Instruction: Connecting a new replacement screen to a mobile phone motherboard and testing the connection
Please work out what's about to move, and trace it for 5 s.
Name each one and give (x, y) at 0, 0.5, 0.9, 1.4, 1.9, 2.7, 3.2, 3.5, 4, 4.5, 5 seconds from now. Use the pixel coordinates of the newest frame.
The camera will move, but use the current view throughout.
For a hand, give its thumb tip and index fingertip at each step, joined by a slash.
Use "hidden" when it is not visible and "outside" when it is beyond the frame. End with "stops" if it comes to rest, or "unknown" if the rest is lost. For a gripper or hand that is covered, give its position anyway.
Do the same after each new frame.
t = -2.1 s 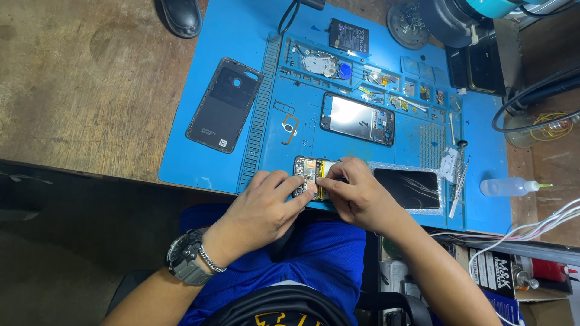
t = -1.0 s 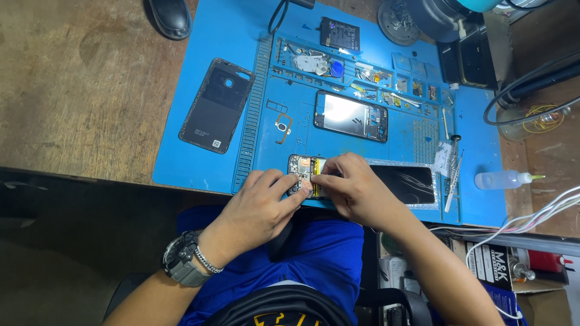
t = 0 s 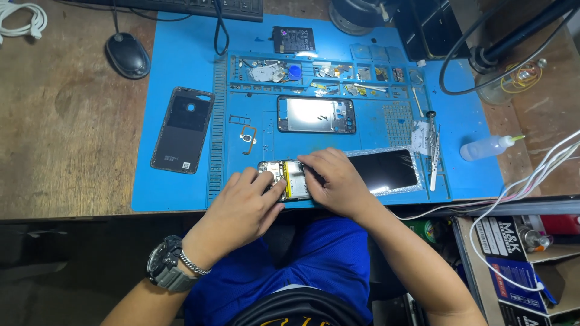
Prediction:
replacement screen in bubble wrap: (381, 172) (401, 168) (363, 175) (383, 170) stops
opened phone body with motherboard and battery: (295, 179) (302, 180) (305, 179) (307, 181) (298, 184) (295, 181) (292, 181) stops
left hand: (280, 206)/(285, 185) (275, 194)/(281, 182) (274, 176)/(274, 176) (280, 180)/(279, 179) (277, 172)/(275, 169) (285, 201)/(288, 175) (282, 200)/(283, 181) stops
right hand: (306, 169)/(296, 159) (346, 162)/(329, 137) (366, 180)/(359, 154) (321, 187)/(315, 175) (305, 177)/(302, 174) (295, 174)/(288, 173) (301, 176)/(283, 173) (303, 176)/(282, 172) (304, 178)/(283, 174) (307, 178)/(286, 175) (298, 183)/(301, 186)

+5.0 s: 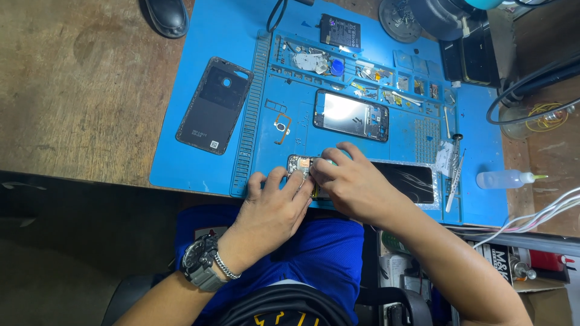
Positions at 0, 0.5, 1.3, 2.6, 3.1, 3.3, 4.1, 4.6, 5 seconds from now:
replacement screen in bubble wrap: (404, 183) (420, 182) (431, 178) (422, 185) (407, 192) (403, 188) (402, 184) stops
opened phone body with motherboard and battery: (316, 179) (327, 181) (331, 182) (324, 183) (335, 185) stops
left hand: (307, 200)/(309, 180) (311, 203)/(308, 176) (315, 212)/(311, 175) (313, 212)/(313, 174) (305, 201)/(310, 176) stops
right hand: (325, 183)/(325, 186) (350, 191)/(344, 163) (370, 197)/(361, 160) (325, 205)/(317, 170) (404, 213)/(405, 166) (408, 208)/(404, 166) (412, 203)/(408, 161) (472, 185)/(467, 188) (463, 164)/(459, 165)

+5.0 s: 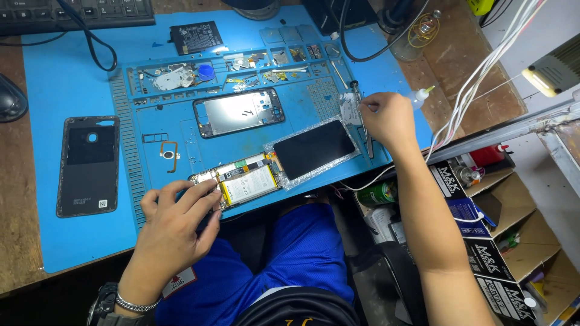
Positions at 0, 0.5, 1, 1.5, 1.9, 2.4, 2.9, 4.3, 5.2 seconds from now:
metal tweezers: (368, 138) (367, 135) (380, 126) (317, 192) (260, 250) (258, 243) (255, 239) stops
left hand: (217, 216)/(218, 195) (217, 216)/(218, 197) (215, 214)/(218, 200) (220, 219)/(221, 198) (237, 223)/(224, 200) (236, 218)/(222, 202) stops
right hand: (363, 106)/(362, 108) (369, 137)/(383, 145) (381, 129)/(388, 141) (370, 174)/(364, 187) (251, 227)/(237, 227) (247, 225)/(235, 227) (245, 223)/(232, 224) stops

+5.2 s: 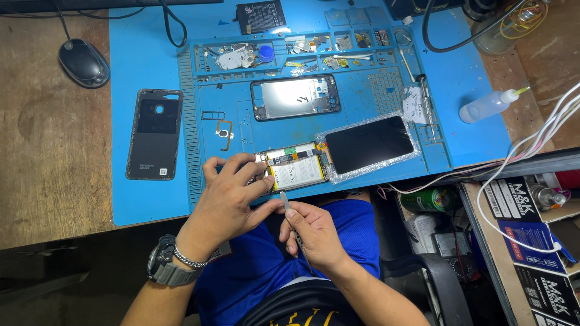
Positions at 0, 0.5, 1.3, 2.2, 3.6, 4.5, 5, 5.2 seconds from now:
metal tweezers: (295, 230) (294, 230) (294, 230) (294, 230) (294, 230) (470, 167) (464, 159) (412, 145)
left hand: (279, 204)/(270, 186) (279, 204)/(270, 186) (279, 204)/(269, 186) (279, 204)/(272, 184) (280, 204)/(272, 185) (282, 207)/(273, 185) (285, 205)/(276, 189) (278, 188)/(271, 159)
right hand: (287, 211)/(274, 209) (287, 211)/(274, 209) (287, 210)/(274, 210) (287, 210)/(273, 209) (287, 209)/(273, 209) (447, 161)/(450, 160) (442, 160)/(446, 155) (398, 174)/(396, 131)

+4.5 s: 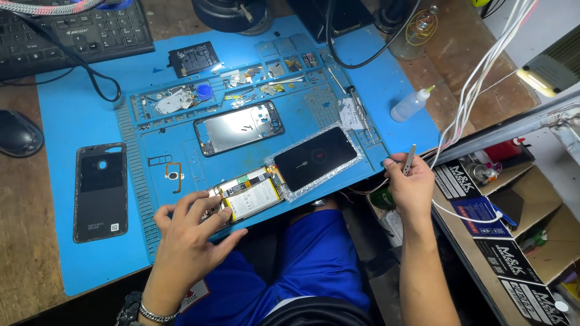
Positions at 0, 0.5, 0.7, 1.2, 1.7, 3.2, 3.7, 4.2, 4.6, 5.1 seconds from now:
opened phone body with motherboard and battery: (245, 197) (241, 200) (243, 201) (242, 203) (277, 210) stops
metal tweezers: (409, 161) (399, 155) (350, 152) (370, 133) (389, 114) (392, 139) stops
white charging cable: (449, 213) (449, 213) (449, 213) (449, 213) (449, 213) (456, 188) (447, 192) (452, 194) (482, 194) (435, 198)
small flat blue device: (507, 218) (507, 218) (507, 218) (507, 218) (507, 218) (514, 212) (498, 211) (499, 211) (512, 205) (511, 214)
left hand: (242, 236)/(229, 217) (243, 234)/(232, 220) (234, 219)/(222, 192) (235, 224)/(223, 186) (228, 241)/(210, 201) (521, 218)/(502, 217) (503, 226)/(489, 226) (510, 235)/(495, 235) (478, 244)/(483, 238) (368, 221)/(353, 217)
right hand: (387, 159)/(390, 158) (380, 160)/(383, 155) (343, 181)/(333, 143) (326, 184)/(305, 142) (401, 126)/(389, 114) (522, 226)/(529, 211) (503, 220)/(507, 214) (501, 216)/(509, 213) (508, 207)/(525, 204) (369, 228)/(366, 216)

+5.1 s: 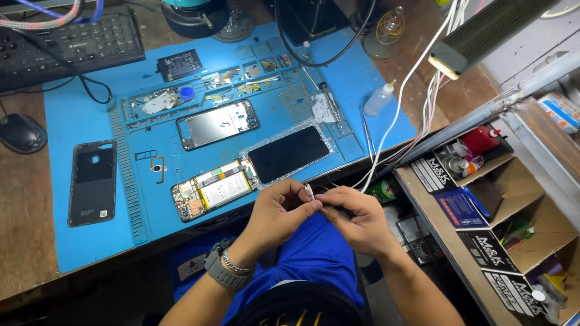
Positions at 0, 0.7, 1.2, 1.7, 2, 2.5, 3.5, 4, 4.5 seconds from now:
replacement screen in bubble wrap: (289, 154) (299, 148) (270, 120) (238, 121) (246, 131) (238, 129) (243, 131) (252, 128) (255, 128)
white charging cable: (370, 177) (397, 151) (390, 145) (360, 167) (360, 165) (369, 166) (367, 165) (366, 160) (364, 156)
left hand: (320, 203)/(309, 200) (301, 177)/(282, 131) (273, 160)/(249, 104) (251, 159)/(227, 105) (259, 164)/(236, 113) (258, 168)/(238, 127) (261, 168)/(240, 127) (266, 164)/(242, 119) (269, 165)/(243, 117)
right hand: (320, 209)/(317, 198) (351, 172)/(346, 167) (325, 157)/(323, 154) (278, 172)/(276, 166) (273, 162)/(272, 161) (277, 160)/(272, 159) (274, 165)/(264, 167) (270, 165)/(259, 169) (268, 160)/(257, 169)

